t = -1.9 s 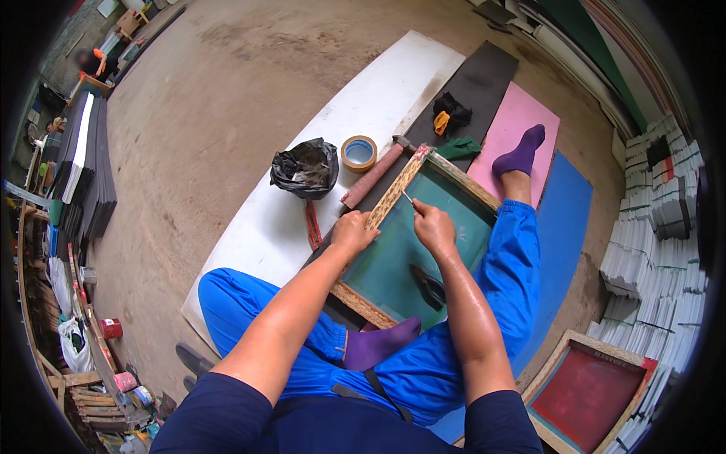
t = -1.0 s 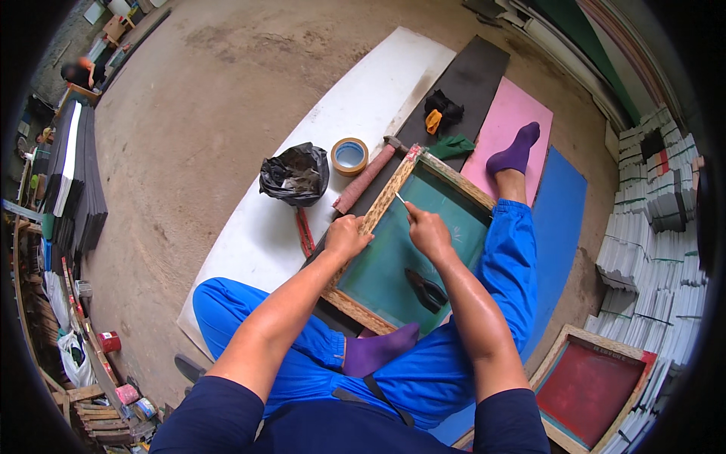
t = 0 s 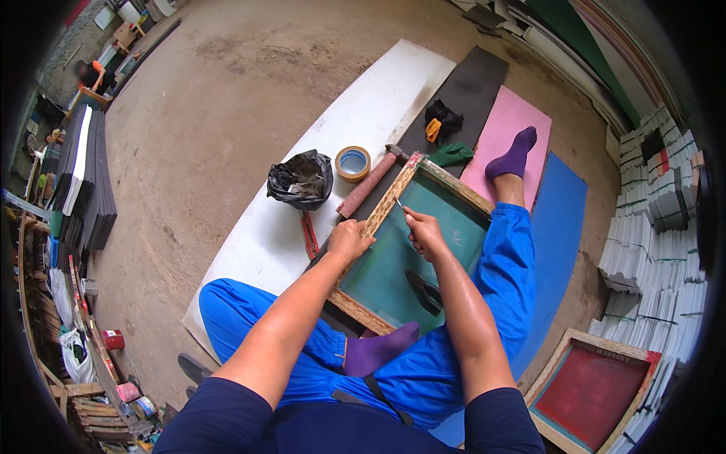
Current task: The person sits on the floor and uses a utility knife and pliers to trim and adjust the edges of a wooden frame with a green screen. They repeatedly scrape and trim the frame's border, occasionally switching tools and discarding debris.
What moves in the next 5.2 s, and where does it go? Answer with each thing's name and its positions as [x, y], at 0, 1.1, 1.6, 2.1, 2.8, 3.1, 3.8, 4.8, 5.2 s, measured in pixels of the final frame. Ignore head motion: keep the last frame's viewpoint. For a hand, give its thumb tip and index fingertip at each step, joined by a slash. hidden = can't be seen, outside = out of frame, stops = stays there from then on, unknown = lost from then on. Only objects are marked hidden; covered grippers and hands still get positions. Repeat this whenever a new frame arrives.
screwdriver with red and dark handle: [407, 213] [408, 200] [408, 198] [408, 199] [407, 201] [412, 202] [406, 203] [412, 204] [412, 202]
left hand: [373, 241]/[365, 225] [382, 228]/[371, 217] stops
right hand: [406, 219]/[406, 209] [410, 207]/[408, 196] [412, 207]/[409, 197] [414, 208]/[409, 194] [407, 208]/[406, 198] [413, 208]/[411, 197] [407, 217]/[406, 199] [409, 209]/[409, 196] [413, 204]/[411, 195]

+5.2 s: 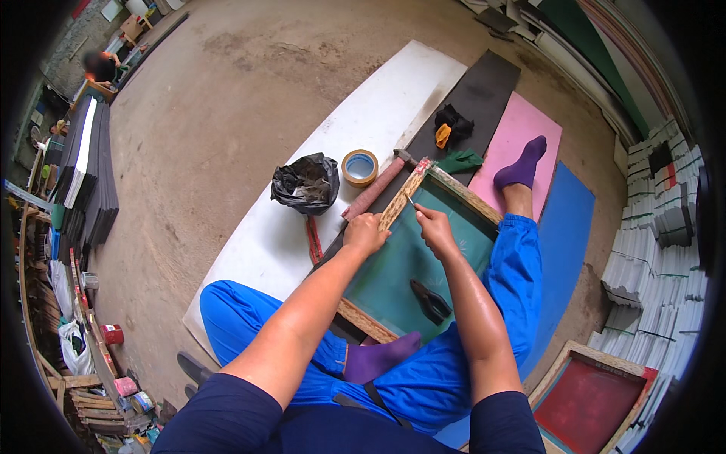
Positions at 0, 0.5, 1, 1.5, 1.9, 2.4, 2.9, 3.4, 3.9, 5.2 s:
right hand: [417, 210]/[415, 201] [417, 222]/[414, 208] [411, 223]/[410, 211] [417, 216]/[416, 202] [415, 225]/[414, 212] [415, 226]/[413, 213] [415, 224]/[414, 209] [413, 221]/[413, 210] [418, 219]/[417, 208] [416, 227]/[415, 214]

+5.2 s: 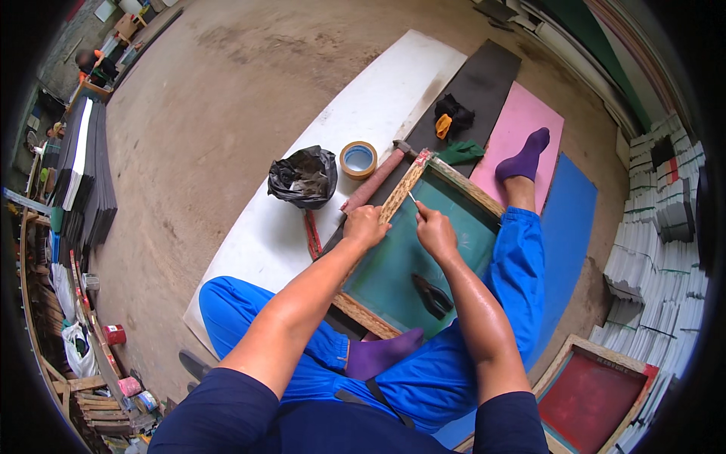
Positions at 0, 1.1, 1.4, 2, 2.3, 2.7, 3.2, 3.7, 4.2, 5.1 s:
wooden frame with green screen: [419, 247] [421, 244] [420, 245] [425, 240] [431, 247] [427, 248] [429, 251] [427, 251] [433, 251] [446, 273]
screwdriver with red and dark handle: [417, 207] [419, 203] [417, 204] [399, 233] [403, 240] [402, 238] [423, 250] [474, 277] [484, 275] [494, 302]
left hand: [389, 226]/[379, 214] [391, 223]/[382, 210] [390, 225]/[381, 208] [361, 273]/[352, 259] [364, 268]/[355, 259] [360, 270]/[353, 262] [359, 267]/[347, 252] [359, 253]/[349, 244] [365, 254]/[353, 244] [382, 288]/[369, 274]
right hand: [421, 217]/[420, 203] [420, 210]/[422, 197] [419, 206]/[416, 201] [397, 237]/[400, 224] [402, 247]/[408, 233] [400, 244]/[406, 230] [416, 261]/[435, 244] [470, 288]/[482, 278] [481, 288]/[487, 279] [491, 310]/[498, 301]

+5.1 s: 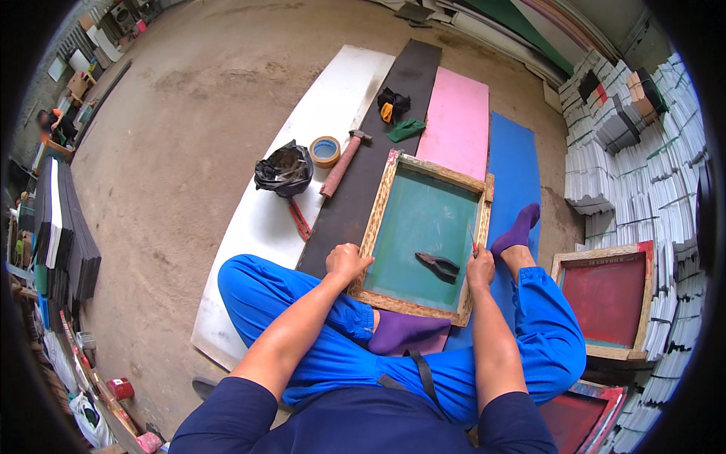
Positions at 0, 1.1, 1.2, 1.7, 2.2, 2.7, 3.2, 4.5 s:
screwdriver with red and dark handle: [474, 247] [413, 194] stops
red utility knife: [298, 219] [298, 219] [298, 219] [298, 219] [307, 225] [343, 212] [349, 207] [357, 206]
left hand: [372, 259]/[357, 252] [385, 171]/[380, 174] [385, 171]/[380, 173] [347, 200]/[340, 200] [312, 218]/[312, 228] [350, 204]/[352, 211] [355, 205]/[356, 214] [339, 187]/[360, 213]
right hand: [474, 255]/[478, 246] [416, 206]/[418, 199] [417, 207]/[420, 198] [408, 208]/[410, 195] [327, 229]/[329, 219] [354, 226]/[346, 226] [356, 226]/[353, 231] [364, 234]/[362, 233]

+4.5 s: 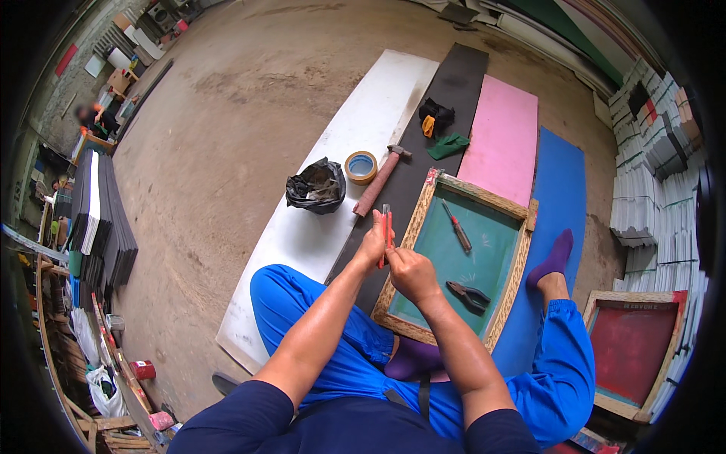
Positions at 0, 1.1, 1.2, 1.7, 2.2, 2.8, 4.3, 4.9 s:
red utility knife: [387, 234] [447, 218] [457, 216] [456, 213] [450, 210] [448, 204] [442, 189] [439, 187]
left hand: [373, 209]/[393, 236] [429, 204]/[430, 216] [427, 190]/[418, 191] [428, 185]/[421, 182] [423, 186]/[418, 186] [431, 182]/[425, 180] [424, 174]/[418, 175] [421, 173]/[416, 175]
right hand: [394, 261]/[392, 259] [435, 229]/[434, 231] [445, 228]/[444, 231] [444, 228]/[445, 232] [439, 226]/[442, 229] [438, 219]/[442, 224] [438, 204]/[437, 200] [435, 200]/[433, 196]

